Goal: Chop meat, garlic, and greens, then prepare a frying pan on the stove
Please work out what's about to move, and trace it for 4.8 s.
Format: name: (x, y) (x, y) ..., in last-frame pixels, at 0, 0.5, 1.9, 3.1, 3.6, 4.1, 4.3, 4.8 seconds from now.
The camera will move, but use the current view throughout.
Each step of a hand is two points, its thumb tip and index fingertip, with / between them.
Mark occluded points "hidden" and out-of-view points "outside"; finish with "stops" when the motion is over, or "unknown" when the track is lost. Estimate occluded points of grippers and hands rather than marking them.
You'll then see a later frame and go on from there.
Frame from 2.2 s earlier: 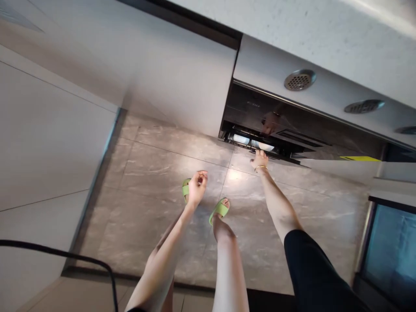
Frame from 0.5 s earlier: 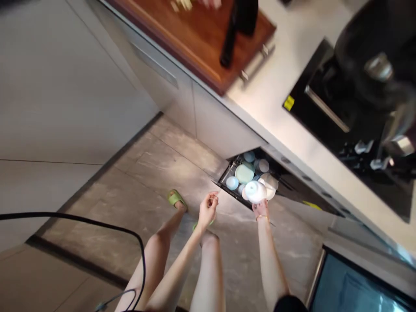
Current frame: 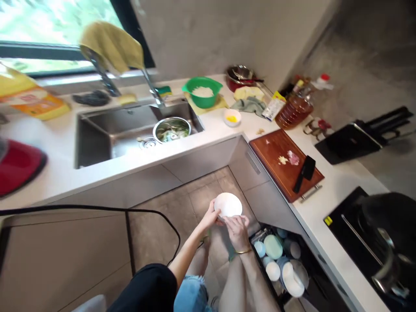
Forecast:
small white bowl: (228, 206) (163, 160) hidden (123, 119) (126, 118) (136, 124) (126, 120) (124, 126)
left hand: (223, 209)/(218, 200) (157, 168)/(149, 161) unknown
right hand: (227, 223)/(220, 217) (186, 161)/(183, 151) unknown

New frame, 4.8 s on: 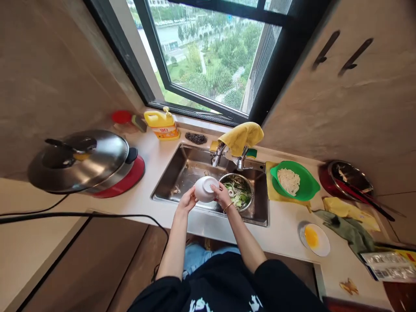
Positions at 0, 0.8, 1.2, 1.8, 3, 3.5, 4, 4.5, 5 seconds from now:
small white bowl: (206, 189) (217, 182) (228, 186) outside outside outside outside outside outside
left hand: (198, 182)/(199, 183) (202, 198)/(200, 186) (217, 199)/(207, 183) (321, 307)/(331, 292) outside outside outside outside outside
right hand: (211, 181)/(213, 181) (225, 187)/(223, 174) (236, 195)/(243, 180) outside outside outside outside outside outside

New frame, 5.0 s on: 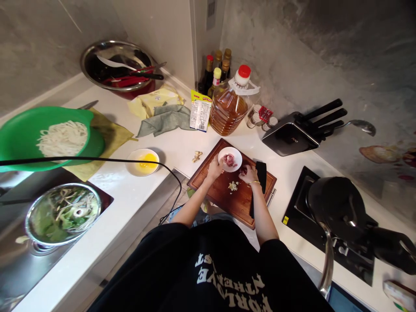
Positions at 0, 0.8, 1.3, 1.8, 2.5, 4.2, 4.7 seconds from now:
left hand: (224, 157)/(221, 154) (217, 159)/(215, 154) (214, 163)/(215, 157) unknown
right hand: (242, 174)/(243, 166) (236, 163)/(235, 157) (232, 162)/(227, 159) (238, 161)/(236, 157) (243, 171)/(244, 173) unknown

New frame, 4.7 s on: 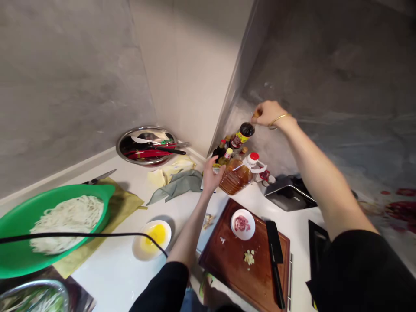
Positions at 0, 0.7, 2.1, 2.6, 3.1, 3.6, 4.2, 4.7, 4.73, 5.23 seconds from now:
soy sauce bottle with yellow label: (246, 131) (231, 217) (214, 220) (223, 222) (231, 214) (228, 214) (232, 197) (226, 199) stops
left hand: (224, 166)/(219, 158) (223, 227)/(226, 209) (215, 230)/(220, 215) (219, 229)/(224, 213) (228, 222)/(229, 207) (225, 222)/(228, 207) (237, 208)/(230, 193) unknown
right hand: (249, 118)/(256, 120) (252, 219)/(247, 209) (263, 224)/(257, 219) (256, 227)/(250, 217) (259, 226)/(259, 208) (263, 225)/(259, 213) (252, 223)/(247, 215) (168, 164)/(164, 162) (165, 162)/(163, 159) (157, 153)/(158, 154)

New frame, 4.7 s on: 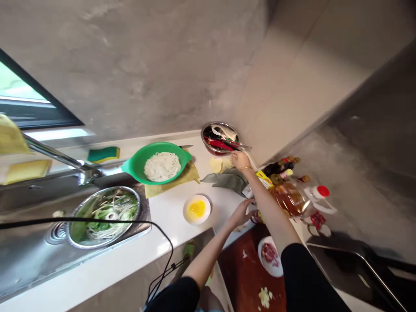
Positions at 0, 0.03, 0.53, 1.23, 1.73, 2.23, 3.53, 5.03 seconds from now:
pair of red chopsticks: (222, 146) (222, 146) (217, 143) (255, 227) (320, 303) (301, 296) (304, 292) (298, 299)
white starch packet: (255, 187) (255, 187) (255, 187) (255, 187) (255, 187) (255, 187) (255, 187) (254, 209)
right hand: (232, 156)/(230, 153) (230, 153)/(228, 150) (224, 144)/(223, 145) (250, 250)/(248, 252) (304, 287)/(296, 278) (296, 285)/(289, 277) (296, 281)/(290, 273) (290, 288)/(285, 279)

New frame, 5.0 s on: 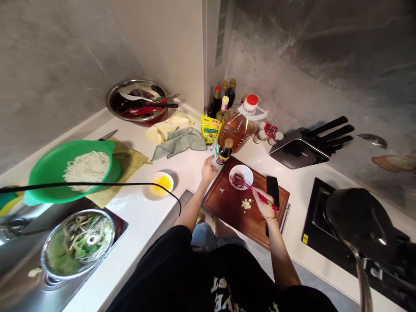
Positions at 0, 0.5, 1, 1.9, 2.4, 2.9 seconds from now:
white starch packet: (215, 154) (213, 159) (219, 168) (232, 180) stops
left hand: (214, 164)/(213, 155) (211, 160)/(211, 151) (211, 173)/(210, 169) (222, 182)/(221, 180) stops

